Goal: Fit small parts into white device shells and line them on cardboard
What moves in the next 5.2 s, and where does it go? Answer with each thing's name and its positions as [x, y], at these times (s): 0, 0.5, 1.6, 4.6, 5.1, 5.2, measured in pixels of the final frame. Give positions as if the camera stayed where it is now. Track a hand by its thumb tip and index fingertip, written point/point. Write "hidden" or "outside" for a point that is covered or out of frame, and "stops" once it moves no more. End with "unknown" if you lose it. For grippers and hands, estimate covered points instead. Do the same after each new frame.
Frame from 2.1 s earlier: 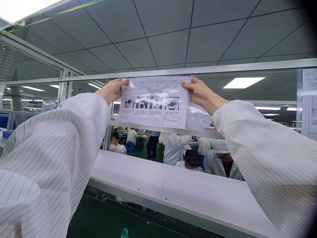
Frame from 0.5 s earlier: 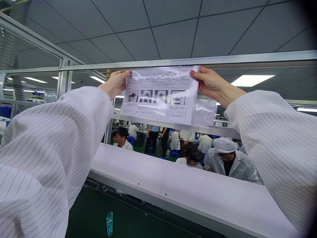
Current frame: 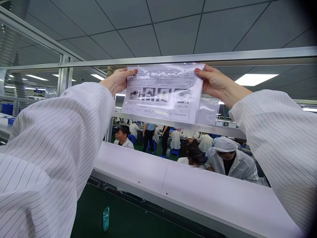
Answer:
right hand: [194, 71]/[196, 67] [188, 78]/[187, 74] [191, 67]/[194, 68] unknown

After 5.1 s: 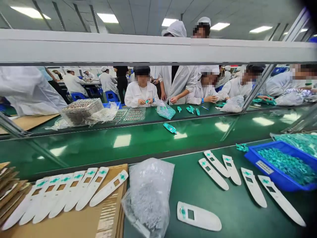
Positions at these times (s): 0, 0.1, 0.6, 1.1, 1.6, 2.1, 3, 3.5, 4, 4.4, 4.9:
white device shell with teal button: [199, 216] [199, 216] [196, 211] [195, 213] [194, 212] [194, 214] [181, 217] [181, 215] [181, 216] [174, 213] [172, 216]
white device shell with teal button: [109, 188] [109, 188] [109, 188] [109, 188] [113, 189] [105, 186] [103, 190] stops

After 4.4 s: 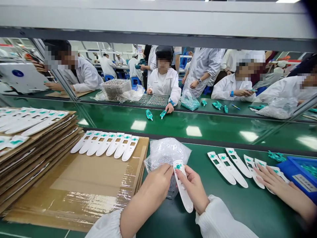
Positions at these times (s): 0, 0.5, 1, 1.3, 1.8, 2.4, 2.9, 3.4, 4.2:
white device shell with teal button: [183, 186] [182, 190] [177, 184] [181, 197] [182, 201] [180, 206] [183, 207] [184, 214] [138, 150]
left hand: [169, 177]/[175, 175] [165, 168]/[171, 169] [161, 169]/[167, 171] [168, 176]/[174, 175] [176, 176]/[183, 175] [173, 181]/[178, 182] [175, 181]/[182, 182] [180, 188]/[182, 189] [143, 138]/[140, 139]
right hand: [176, 170]/[174, 172] [173, 175]/[168, 175] [174, 174]/[168, 171] [177, 184]/[171, 172] [180, 186]/[174, 170] [177, 190]/[172, 169] [179, 189]/[174, 170] [182, 202]/[181, 175] [197, 199]/[192, 177]

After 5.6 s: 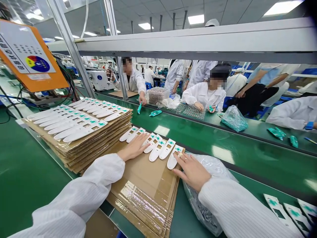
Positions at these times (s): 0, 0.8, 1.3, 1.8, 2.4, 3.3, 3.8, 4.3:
white device shell with teal button: [281, 214] [281, 214] [281, 214] [278, 218] [268, 215] outside outside [239, 236]
left hand: [149, 145]/[150, 136] [168, 160]/[170, 151] [166, 155]/[168, 145] [162, 149]/[162, 139] [216, 192]/[214, 194] [219, 188]/[218, 189] [237, 205]/[248, 205] [230, 205]/[249, 206]
right hand: [173, 169]/[173, 155] [168, 166]/[169, 151] [275, 222]/[271, 196] [273, 231]/[270, 207] [266, 208]/[256, 194] [268, 216]/[255, 205] [245, 210]/[233, 193] [237, 215]/[229, 190]

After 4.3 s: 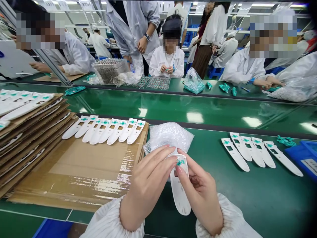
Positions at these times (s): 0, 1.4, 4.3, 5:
white device shell with teal button: [180, 184] [177, 188] [137, 201] [36, 173]
white device shell with teal button: [235, 155] [235, 155] [235, 155] [222, 161]
left hand: [169, 165]/[181, 161] [165, 168]/[171, 165] [142, 199]/[146, 187] [51, 164]/[54, 164]

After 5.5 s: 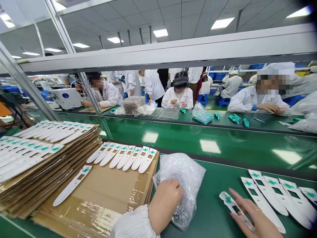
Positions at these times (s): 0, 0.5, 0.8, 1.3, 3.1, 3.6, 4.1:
white device shell with teal button: [238, 213] [222, 229] [199, 224] [184, 218] hidden [86, 190] [86, 182]
left hand: [180, 196]/[181, 200] [182, 189]/[183, 191] [181, 195]/[181, 185] [168, 194]/[176, 186] unknown
right hand: [231, 210]/[227, 191] [211, 206]/[205, 199] [191, 202]/[185, 190] [183, 204]/[176, 192] [236, 202]/[232, 182] unknown

